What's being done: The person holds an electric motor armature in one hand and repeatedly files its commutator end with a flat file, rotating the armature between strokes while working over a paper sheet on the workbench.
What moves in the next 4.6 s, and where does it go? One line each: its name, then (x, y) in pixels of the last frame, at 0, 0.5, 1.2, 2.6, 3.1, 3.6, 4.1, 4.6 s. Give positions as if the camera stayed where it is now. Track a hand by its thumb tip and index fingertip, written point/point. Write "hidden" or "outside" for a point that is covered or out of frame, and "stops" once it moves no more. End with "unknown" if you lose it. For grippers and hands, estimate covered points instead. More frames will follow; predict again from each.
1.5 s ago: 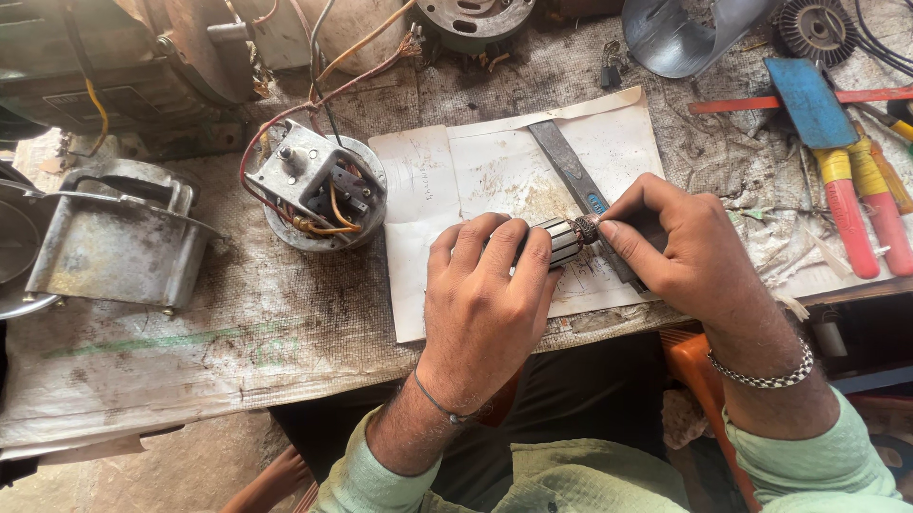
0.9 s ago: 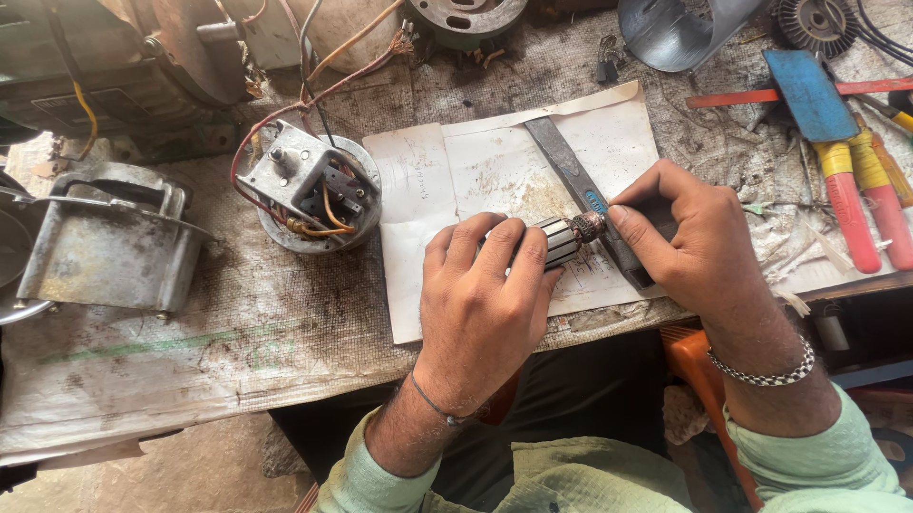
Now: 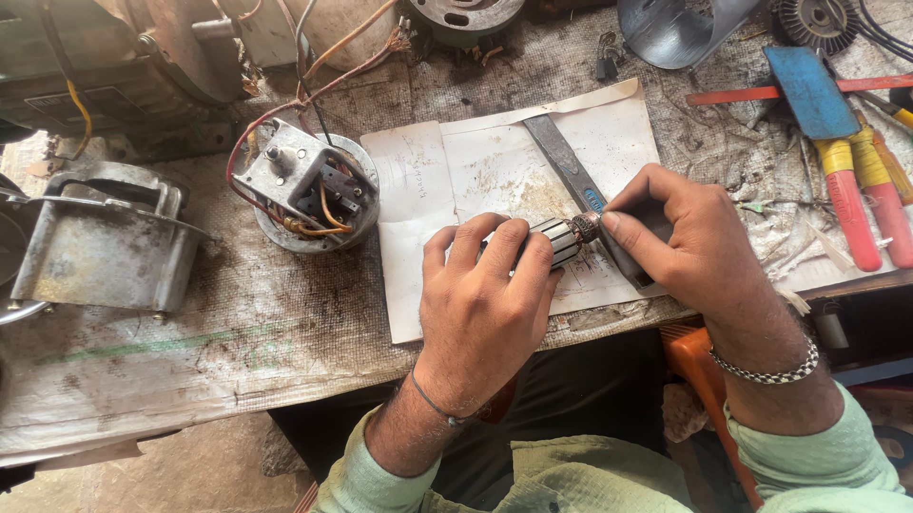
left hand: (552, 278)/(542, 243) (549, 279)/(539, 241) (551, 278)/(542, 239) (547, 277)/(532, 230) (544, 275)/(525, 220) (550, 273)/(521, 222) (549, 273)/(533, 222) (555, 275)/(536, 223)
right hand: (611, 220)/(615, 215) (617, 210)/(622, 207) (610, 217)/(616, 213) (611, 213)/(615, 207) (609, 211)/(615, 207) (620, 204)/(629, 199) (610, 211)/(614, 206) (611, 209)/(617, 205)

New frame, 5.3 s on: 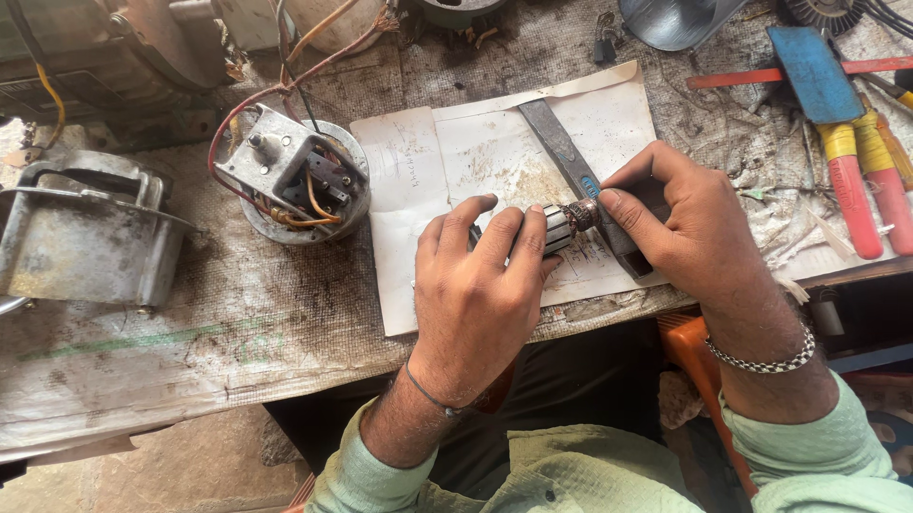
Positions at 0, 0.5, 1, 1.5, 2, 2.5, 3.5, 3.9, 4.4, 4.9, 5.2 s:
left hand: (550, 265)/(536, 208) (550, 267)/(538, 212) (544, 257)/(539, 214) (543, 254)/(541, 216) (550, 259)/(536, 212) (553, 265)/(535, 211) (551, 267)/(544, 217) (555, 268)/(541, 222) (552, 263)/(532, 217) (555, 269)/(540, 222) (556, 272)/(541, 226)

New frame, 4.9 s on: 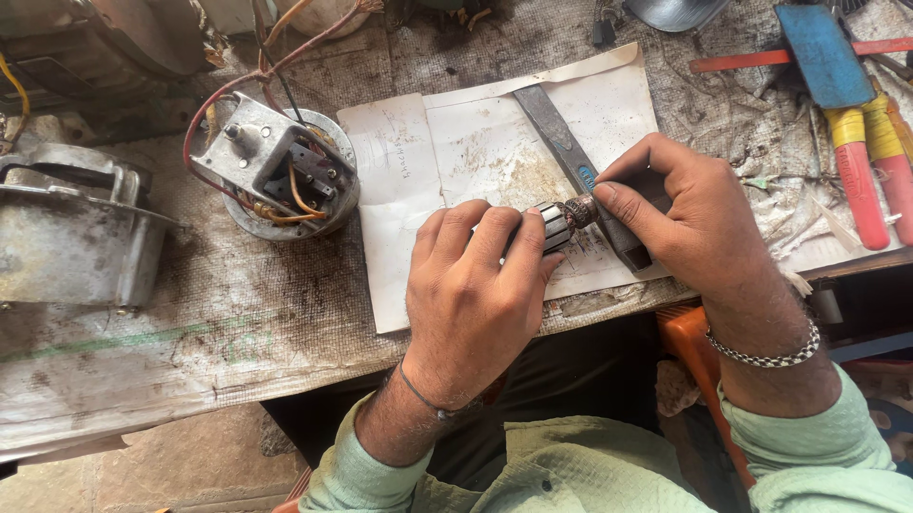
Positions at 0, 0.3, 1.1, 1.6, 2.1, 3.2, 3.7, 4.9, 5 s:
small dark abrasive piece: (645, 188) (645, 188) (662, 188) (648, 191) (662, 182) (653, 192) (664, 183) (650, 191) (647, 186)
left hand: (551, 262)/(535, 214) (552, 264)/(536, 218) (552, 261)/(536, 214) (553, 262)/(537, 216) (551, 259)/(538, 209) (537, 250)/(544, 242) (554, 258)/(539, 217) stops
right hand: (603, 192)/(605, 185) (603, 194)/(607, 188) (620, 187)/(621, 185) (605, 195)/(607, 188) (616, 182)/(620, 178) (607, 198)/(611, 193) (618, 182)/(624, 179) (604, 197)/(607, 193) (606, 193)/(610, 188)

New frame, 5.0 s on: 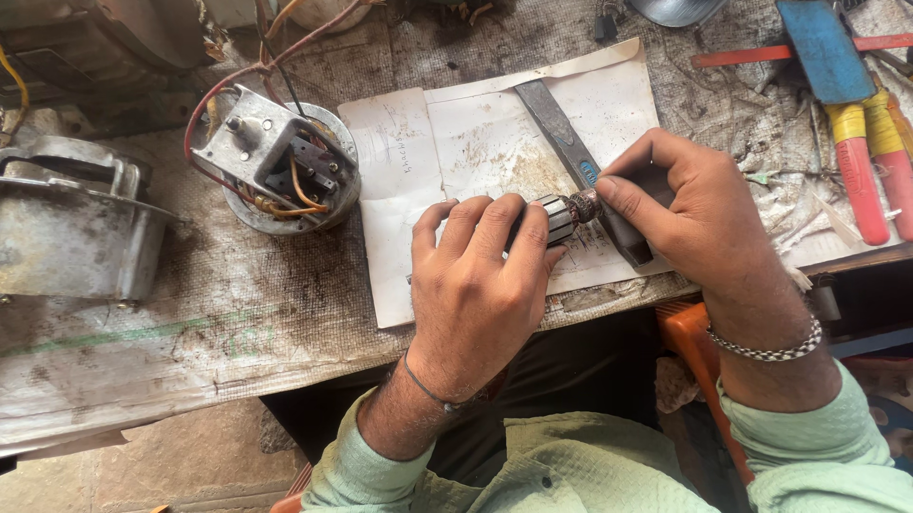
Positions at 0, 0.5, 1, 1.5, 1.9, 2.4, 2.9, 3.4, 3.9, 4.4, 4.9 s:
small dark abrasive piece: (648, 182) (659, 178) (655, 181) (648, 183) (671, 175) (656, 190) (653, 180) (649, 181) (659, 186) (655, 179) (649, 188)
right hand: (606, 189)/(610, 184) (615, 182)/(619, 176) (609, 184)/(613, 179) (605, 188)/(609, 182) (625, 167)/(628, 168) (609, 199)/(613, 195) (608, 185)/(612, 180) (606, 186)/(610, 180) (611, 192)/(617, 192) (610, 181)/(613, 177) (604, 196)/(610, 191)

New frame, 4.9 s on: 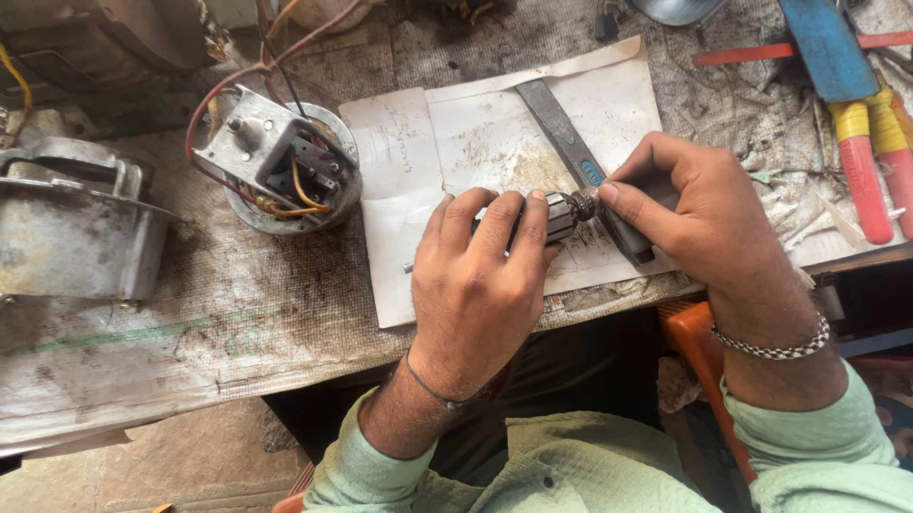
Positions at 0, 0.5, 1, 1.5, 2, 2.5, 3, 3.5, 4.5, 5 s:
right hand: (607, 195)/(613, 190) (608, 185)/(614, 181) (613, 180)/(618, 178) (613, 175)/(617, 174) (609, 184)/(614, 181) (609, 188)/(613, 187) (606, 186)/(614, 184) (607, 201)/(614, 197) (608, 185)/(614, 184) (608, 182)/(615, 180)

